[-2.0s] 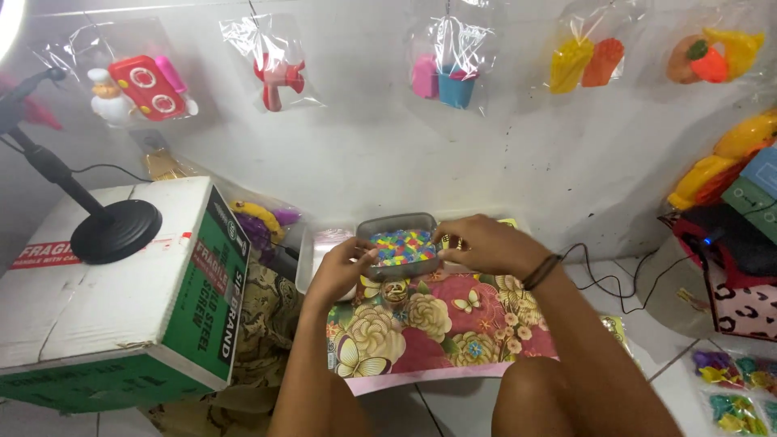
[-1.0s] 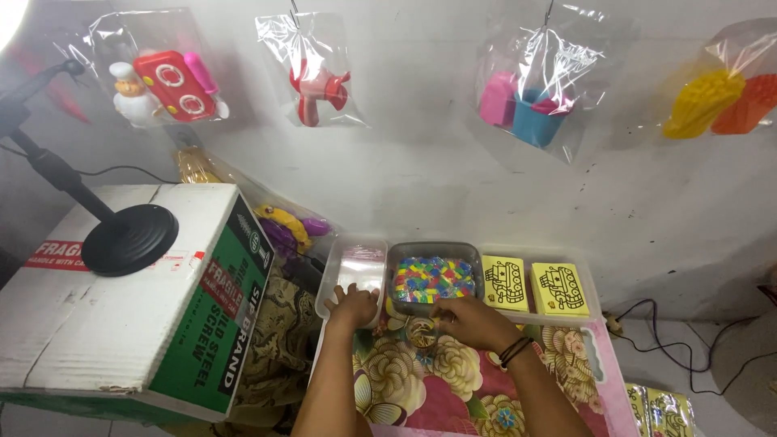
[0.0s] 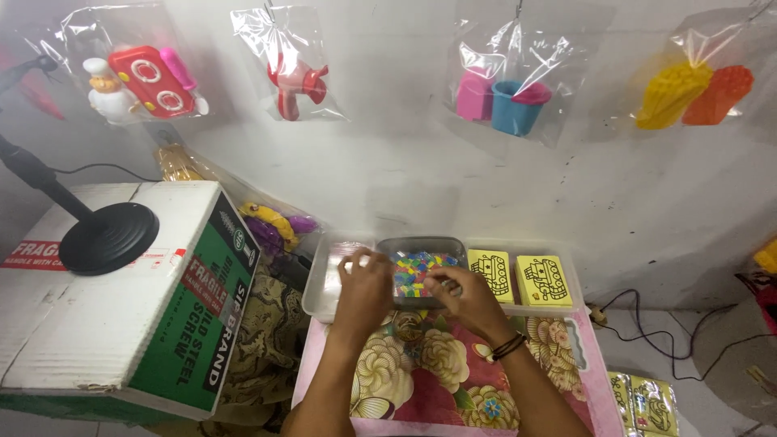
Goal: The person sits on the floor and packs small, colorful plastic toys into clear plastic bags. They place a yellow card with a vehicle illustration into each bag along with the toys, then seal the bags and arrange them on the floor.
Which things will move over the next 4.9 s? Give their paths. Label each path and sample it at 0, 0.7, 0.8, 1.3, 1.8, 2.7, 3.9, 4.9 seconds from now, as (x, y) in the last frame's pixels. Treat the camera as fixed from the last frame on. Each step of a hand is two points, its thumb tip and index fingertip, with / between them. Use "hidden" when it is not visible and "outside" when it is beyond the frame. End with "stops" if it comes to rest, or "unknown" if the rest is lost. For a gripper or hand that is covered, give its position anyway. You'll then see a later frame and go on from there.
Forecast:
clear plastic bag: (391, 267) (433, 265) (433, 264) (435, 269) (427, 271) (427, 271) (423, 259) (419, 258)
yellow tank picture card: (543, 279) (543, 279) (543, 279) (543, 279) (543, 279) (543, 279) (537, 266) (487, 253)
left hand: (383, 280)/(388, 272) (413, 274)/(390, 250) (406, 274)/(402, 267) (421, 278)/(422, 291) (406, 274)/(403, 278) (410, 272)/(408, 277) (389, 264)/(393, 267) (391, 267)/(396, 268)
right hand: (426, 282)/(426, 277) (472, 267)/(464, 263) (472, 267)/(463, 263) (474, 268)/(467, 265) (466, 271)/(467, 269) (472, 260)/(451, 262) (518, 281)/(519, 269) (495, 265)/(500, 268)

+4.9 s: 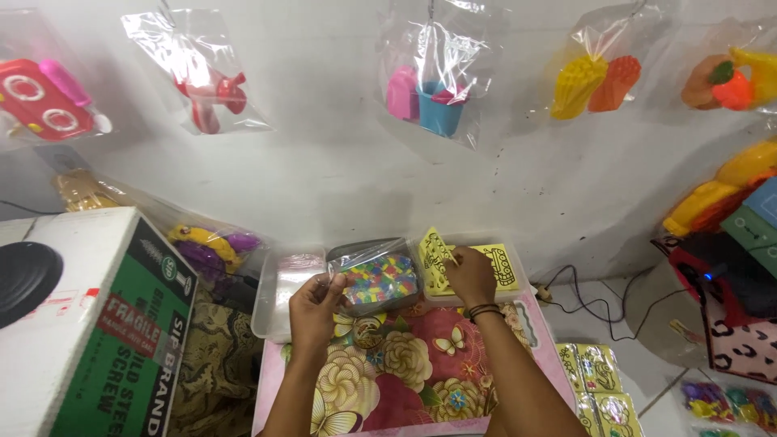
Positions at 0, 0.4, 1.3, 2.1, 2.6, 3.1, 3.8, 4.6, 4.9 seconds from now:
clear plastic bag: (368, 267) (368, 273) (370, 283) (375, 287) (382, 290) (364, 280) (331, 271) (356, 280) (366, 290)
yellow tank picture card: (437, 252) (449, 253) (437, 265) (413, 276) (386, 289) (347, 286) (317, 281) (341, 286) (352, 297)
small strip of colorful pieces: hidden hidden hidden hidden hidden hidden hidden (405, 267) (432, 261)
left hand: (341, 279)/(346, 280) (342, 279)/(346, 282) (347, 279)/(349, 280) (372, 289)/(366, 278) (375, 297)/(359, 279) (346, 286)/(330, 273) (320, 282)/(291, 270) (343, 287)/(319, 268) (352, 292)/(333, 270)
right hand: (447, 263)/(452, 265) (442, 269)/(482, 230) (443, 267)/(466, 256) (419, 270)/(444, 255) (421, 269)/(418, 268) (419, 263)/(409, 264) (370, 304)/(386, 310) (414, 270)/(420, 250) (442, 260)/(452, 239)

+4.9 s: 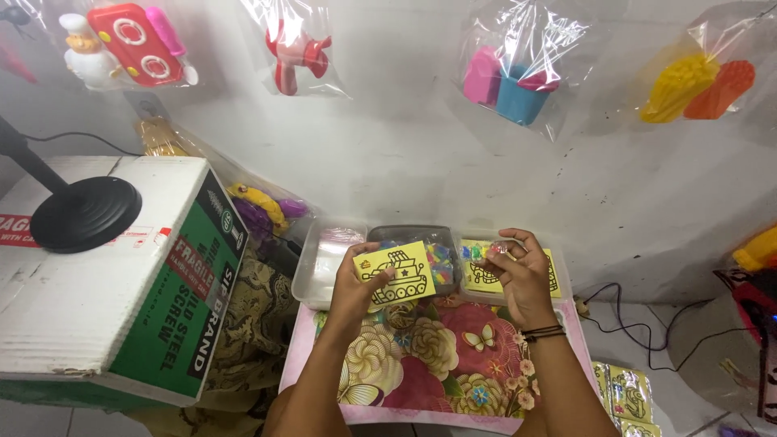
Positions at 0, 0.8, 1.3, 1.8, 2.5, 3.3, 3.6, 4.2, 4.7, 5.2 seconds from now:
clear plastic bag: (407, 271) (420, 284) (428, 295) (428, 292) (394, 259) (397, 261) stops
yellow tank picture card: (395, 274) (409, 285) (418, 296) (417, 292) (382, 263) (384, 264) stops
small strip of colorful pieces: (478, 252) (424, 270) (413, 278) (408, 273) (364, 252) (368, 251) stops
left hand: (394, 271)/(376, 246) (409, 282)/(396, 256) (417, 290)/(409, 264) (416, 289)/(410, 266) (374, 257)/(364, 246) (377, 257)/(365, 246) stops
right hand: (490, 252)/(502, 233) (444, 274)/(454, 252) (432, 280)/(436, 278) (429, 280)/(432, 277) (447, 259)/(438, 267) (409, 324)/(414, 323) (411, 324)/(415, 325) (412, 315)/(416, 317) (452, 327)/(454, 328) (433, 321)/(425, 297)

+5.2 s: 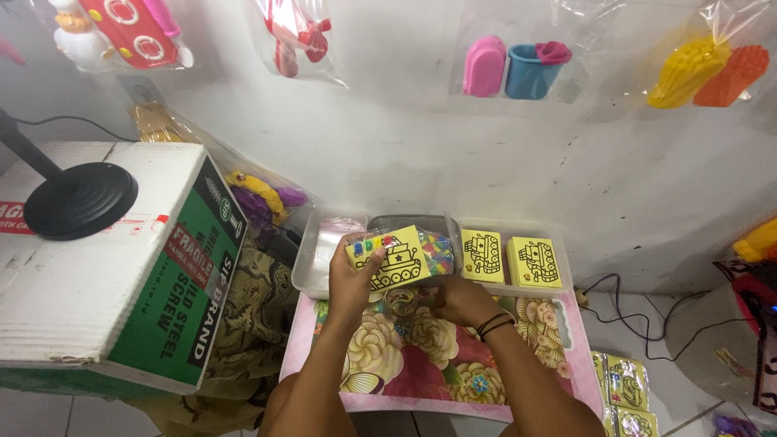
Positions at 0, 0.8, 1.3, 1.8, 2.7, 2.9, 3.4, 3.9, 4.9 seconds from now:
clear plastic bag: (399, 256) (402, 259) (410, 269) (420, 276) (429, 278) (425, 274) (426, 274) (425, 272) (420, 268)
yellow tank picture card: (388, 259) (390, 263) (399, 271) (408, 277) (420, 278) (415, 276) (416, 275) (415, 274) (410, 268)
small strip of colorful pieces: (371, 245) (374, 247) (384, 253) (392, 259) (406, 257) (401, 255) (404, 256) (401, 254) (395, 251)
small thin brush: hidden hidden (462, 271) (452, 264) (425, 265) hidden hidden hidden hidden
left hand: (380, 250)/(369, 237) (383, 252)/(373, 241) (390, 260)/(383, 250) (401, 266)/(393, 254) (420, 283)/(407, 259) (418, 279)/(403, 258) (417, 280)/(405, 257) (417, 278)/(402, 255) (409, 269)/(397, 254)
right hand: (434, 312)/(425, 288) (457, 300)/(457, 298) (473, 272)/(468, 270) (467, 265)/(463, 259) (440, 283)/(436, 271) (451, 277)/(449, 263) (438, 278)/(440, 269) (445, 274)/(434, 276) (478, 247)/(438, 258)

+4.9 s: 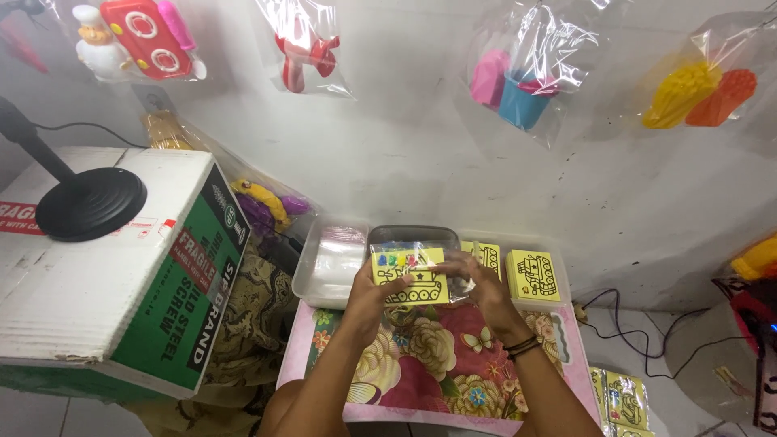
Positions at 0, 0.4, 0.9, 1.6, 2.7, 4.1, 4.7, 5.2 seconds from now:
yellow tank picture card: (410, 277) (416, 284) (408, 278) (407, 275) (406, 271) (406, 286) (421, 289) (421, 286)
small strip of colorful pieces: (396, 260) (399, 263) (391, 260) (390, 259) (387, 257) (390, 288) (406, 307) (405, 304)
right hand: (476, 257)/(438, 267) (453, 264)/(421, 268) (465, 259)/(448, 246) (456, 273)/(434, 259) (442, 274)/(454, 231) (425, 299)/(441, 233) (444, 284)/(465, 228) (446, 281)/(462, 229)

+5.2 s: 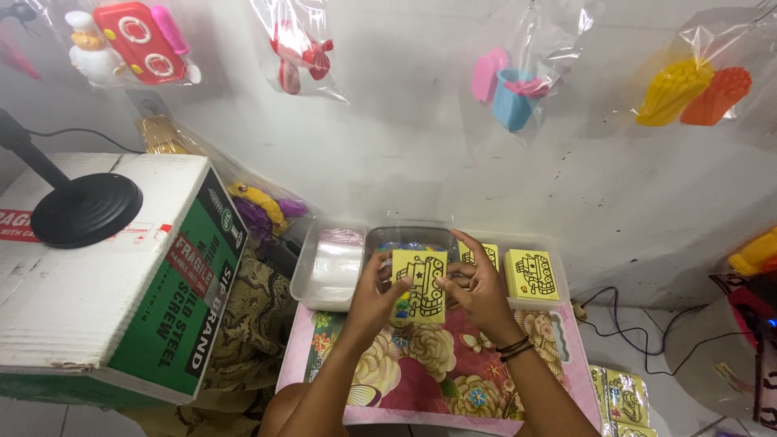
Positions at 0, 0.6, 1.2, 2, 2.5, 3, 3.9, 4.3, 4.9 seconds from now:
clear plastic bag: (419, 276) (424, 272) (415, 283) (423, 288) (421, 287) (424, 284) (455, 274) (558, 297) outside
yellow tank picture card: (418, 286) (424, 282) (415, 293) (423, 296) (421, 288) (424, 284) (455, 274) (558, 297) outside
small strip of colorful pieces: (402, 305) (407, 301) (402, 311) (408, 311) (407, 303) (411, 296) (441, 287) (546, 312) outside
left hand: (409, 280)/(400, 253) (413, 279)/(399, 253) (400, 270)/(404, 260) (405, 272)/(400, 252) (391, 270)/(401, 261) (397, 263)/(400, 259) (403, 275)/(399, 292) (401, 287)/(398, 282) (404, 303)/(394, 298)
right hand: (442, 280)/(458, 228) (448, 274)/(467, 226) (439, 287)/(453, 233) (446, 281)/(455, 229) (447, 278)/(442, 261) (450, 272)/(444, 267) (471, 265)/(478, 269) (582, 294)/(580, 295) outside/(635, 436)

